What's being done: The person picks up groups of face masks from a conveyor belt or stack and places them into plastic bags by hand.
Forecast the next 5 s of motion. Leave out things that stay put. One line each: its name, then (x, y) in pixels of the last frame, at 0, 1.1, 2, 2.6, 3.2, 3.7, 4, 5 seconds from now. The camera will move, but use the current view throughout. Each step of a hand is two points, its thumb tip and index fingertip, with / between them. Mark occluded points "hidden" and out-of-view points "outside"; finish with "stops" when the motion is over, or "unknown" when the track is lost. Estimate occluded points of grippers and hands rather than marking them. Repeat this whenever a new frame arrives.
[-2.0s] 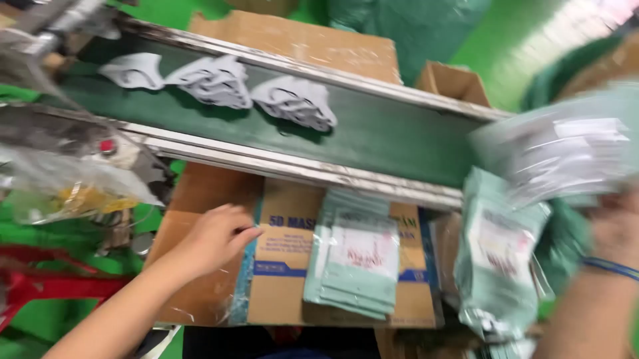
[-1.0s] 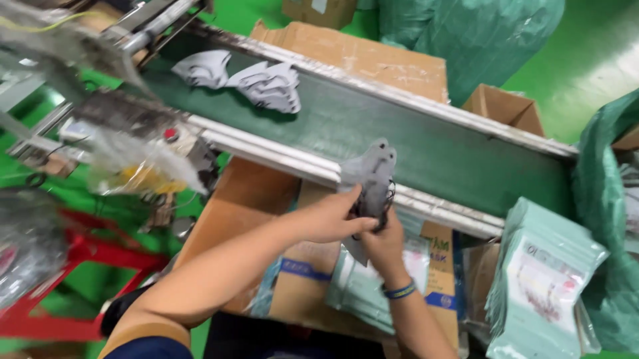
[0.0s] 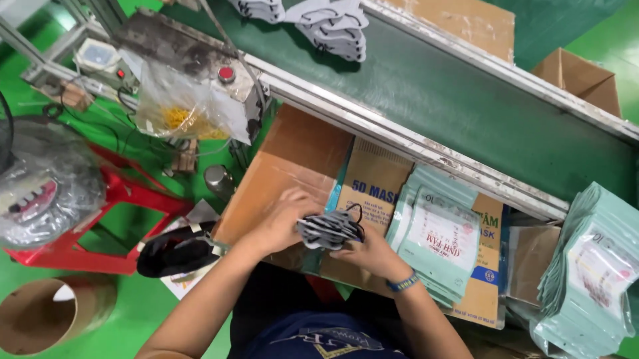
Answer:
bunch of grey face masks: (329, 229) (364, 216) (409, 325) (428, 313) (442, 254) (435, 322) (430, 322) (527, 236)
mint green plastic pouch: (439, 239) (439, 239) (443, 244) (453, 248) (435, 252) (430, 307) (427, 310) (536, 217)
left hand: (314, 237)/(321, 212) (330, 243)/(333, 202) (392, 313)/(397, 300) (403, 301)/(409, 289) (395, 257)/(408, 251) (416, 291)/(418, 257) (409, 290)/(408, 283) (386, 212)/(381, 212)
right hand: (333, 254)/(335, 226) (346, 242)/(344, 222) (434, 279)/(439, 275) (453, 258)/(440, 250) (392, 277)/(400, 257) (428, 288)/(425, 278) (428, 288)/(425, 281) (605, 250)/(603, 241)

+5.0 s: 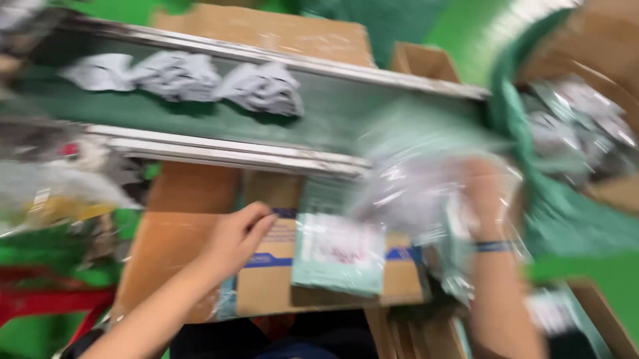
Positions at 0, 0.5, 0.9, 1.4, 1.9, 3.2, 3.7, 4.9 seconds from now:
bunch of grey face masks: (262, 88) (256, 102) (313, 129) (229, 230) (233, 279) (333, 332) (300, 284) (302, 327)
mint green plastic pouch: (339, 247) (339, 247) (339, 247) (339, 247) (339, 247) (338, 232) (336, 261) (307, 314)
left hand: (271, 221)/(269, 222) (252, 124)/(268, 95) (311, 148)/(303, 123) (242, 263)/(241, 223) (246, 287)/(231, 243) (330, 321)/(327, 307) (284, 282)/(303, 265) (297, 304)/(297, 296)
right hand: (474, 183)/(470, 176) (483, 196)/(488, 185) (290, 188)/(313, 144) (259, 246)/(259, 208) (249, 280)/(242, 249) (348, 266)/(343, 250) (345, 254)/(330, 247) (324, 294)/(319, 290)

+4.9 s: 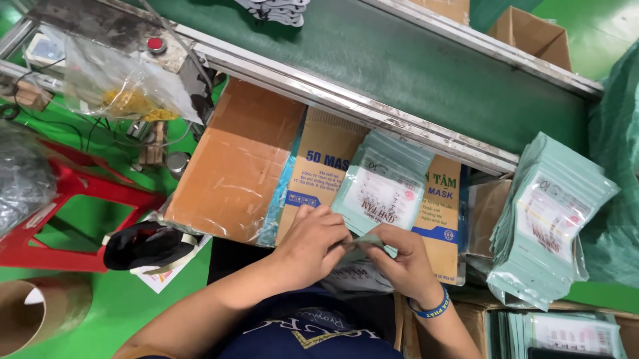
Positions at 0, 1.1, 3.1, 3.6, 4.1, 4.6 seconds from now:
bunch of grey face masks: (275, 10) (275, 10) (275, 10) (343, 43) (406, 99) (287, 178)
mint green plastic pouch: (359, 264) (365, 261) (376, 266) hidden hidden hidden
left hand: (346, 253)/(347, 246) (336, 250)/(338, 240) (315, 256)/(319, 238) (312, 85)/(336, 37) (378, 124)/(375, 97) (274, 215)/(283, 142)
right hand: (369, 252)/(365, 248) (384, 257)/(375, 245) (366, 256)/(355, 245) (596, 216)/(579, 207) (364, 156)/(398, 116) (291, 202)/(314, 159)

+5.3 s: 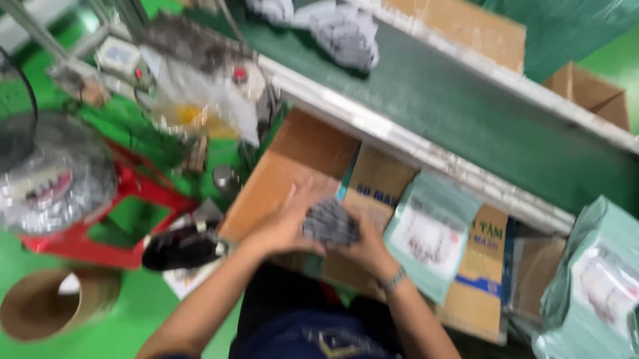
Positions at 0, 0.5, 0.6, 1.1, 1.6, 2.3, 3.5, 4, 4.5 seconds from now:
bunch of grey face masks: (330, 223) (353, 234) (354, 258) (390, 322) (407, 317) (425, 264) (428, 328) (410, 335) hidden
mint green plastic pouch: (429, 239) (429, 239) (429, 239) (423, 241) (443, 245) (416, 263) (425, 322) (401, 326) hidden
left hand: (322, 252)/(328, 195) (332, 259)/(338, 231) (321, 270)/(334, 240) (365, 311)/(367, 303) (374, 306)/(385, 295) (384, 265)/(393, 268) (396, 301)/(393, 298) (362, 294)/(350, 285) (375, 167)/(374, 148)
right hand: (328, 247)/(338, 203) (352, 257)/(353, 239) (363, 264)/(363, 251) (410, 282)/(414, 277) (435, 262)/(423, 250) (369, 299)/(377, 260) (441, 303)/(435, 294) (410, 299)/(399, 288) outside

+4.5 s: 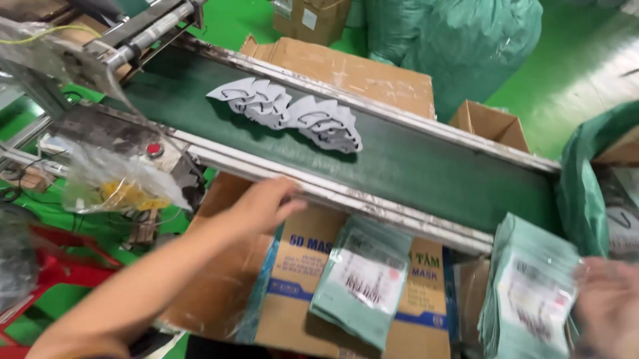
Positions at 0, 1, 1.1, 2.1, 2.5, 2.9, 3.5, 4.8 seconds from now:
bunch of grey face masks: (326, 124) (308, 224) (299, 231) (269, 261) (263, 291) outside (314, 284) outside
mint green plastic pouch: (361, 282) (361, 282) (361, 282) (361, 282) (361, 282) (360, 267) (371, 296) outside
left hand: (302, 205)/(299, 186) (284, 240)/(282, 177) (278, 261)/(286, 215) (248, 311)/(251, 255) (256, 296)/(270, 274) (325, 351)/(333, 332) (316, 283)/(324, 273) (323, 343)/(323, 330)
right hand: (597, 269)/(580, 265) (314, 246)/(320, 223) (299, 252)/(307, 226) (267, 290)/(262, 278) (359, 308)/(357, 296) (364, 303)/(364, 291) (339, 295)/(338, 269) (350, 341)/(344, 333)

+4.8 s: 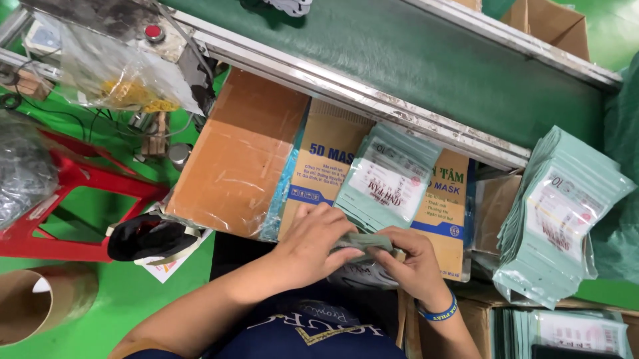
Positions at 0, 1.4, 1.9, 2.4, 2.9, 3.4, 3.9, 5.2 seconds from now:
bunch of grey face masks: (290, 6) (290, 6) (290, 6) (316, 10) (422, 72) (297, 182) (278, 178) (288, 193)
mint green plastic pouch: (363, 261) (375, 272) hidden hidden hidden hidden hidden hidden
left hand: (351, 251)/(351, 240) (310, 257)/(298, 250) (301, 156)/(302, 136) (311, 40)/(320, 15) (411, 120)/(409, 84) (290, 212)/(295, 141) (282, 210)/(276, 162) (282, 200)/(276, 168)
right hand: (375, 253)/(369, 245) (396, 250)/(390, 245) unknown

